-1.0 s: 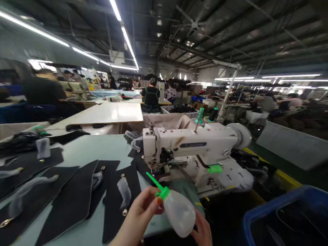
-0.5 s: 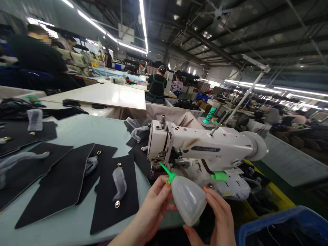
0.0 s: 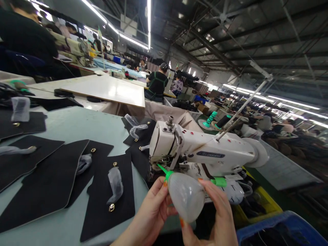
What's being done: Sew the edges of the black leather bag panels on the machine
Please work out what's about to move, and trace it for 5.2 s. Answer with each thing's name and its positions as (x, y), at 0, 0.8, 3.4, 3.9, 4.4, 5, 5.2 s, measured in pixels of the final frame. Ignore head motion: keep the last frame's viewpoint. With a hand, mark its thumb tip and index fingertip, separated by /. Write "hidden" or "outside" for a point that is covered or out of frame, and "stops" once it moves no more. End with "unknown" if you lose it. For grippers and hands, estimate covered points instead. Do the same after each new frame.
black leather panel with wrapped handle: (110, 195) (110, 195) (110, 195) (110, 195) (111, 199) (111, 204) (113, 203)

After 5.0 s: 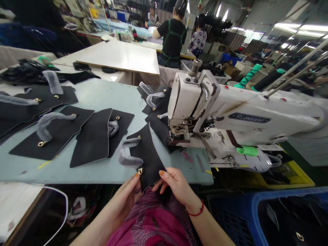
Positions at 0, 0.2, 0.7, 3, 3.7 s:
black leather panel with wrapped handle: (143, 156) (145, 155) (157, 125) (154, 127) (149, 123)
left hand: (140, 175)/(146, 171) (148, 162)/(153, 166) (162, 135)/(161, 135) (163, 133)/(162, 130) (163, 136)/(161, 138)
right hand: (161, 171)/(157, 183) (159, 172)/(152, 184) (169, 144)/(162, 153) (166, 139)/(159, 146) (168, 140)/(163, 149)

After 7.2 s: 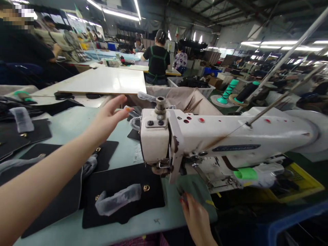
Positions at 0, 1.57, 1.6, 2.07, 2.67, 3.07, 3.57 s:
black leather panel with wrapped handle: (124, 195) (123, 194) (123, 194) (126, 188) stops
left hand: (126, 108)/(123, 98) (134, 192)/(139, 184) (135, 192)/(139, 184) (137, 186)/(140, 178) (136, 182)/(140, 167) stops
right hand: (183, 199)/(183, 193) (157, 183)/(160, 196) (157, 183)/(160, 195) (158, 183)/(159, 195) (159, 199)/(154, 209) stops

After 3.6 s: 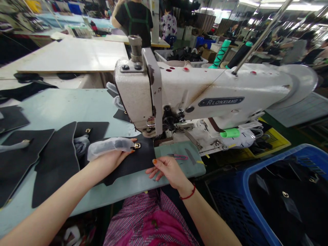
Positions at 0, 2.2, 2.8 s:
black leather panel with wrapped handle: (124, 157) (125, 145) (118, 152)
left hand: (133, 150)/(135, 139) (130, 140)/(126, 141) (147, 143)/(144, 153)
right hand: (154, 159)/(150, 170) (150, 140)/(150, 154) (150, 141)/(150, 152)

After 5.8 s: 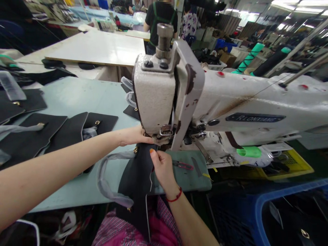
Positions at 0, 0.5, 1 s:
black leather panel with wrapped handle: (138, 184) (150, 176) (149, 195)
right hand: (152, 151)/(157, 163) (157, 159)/(159, 167) (154, 183)/(154, 180)

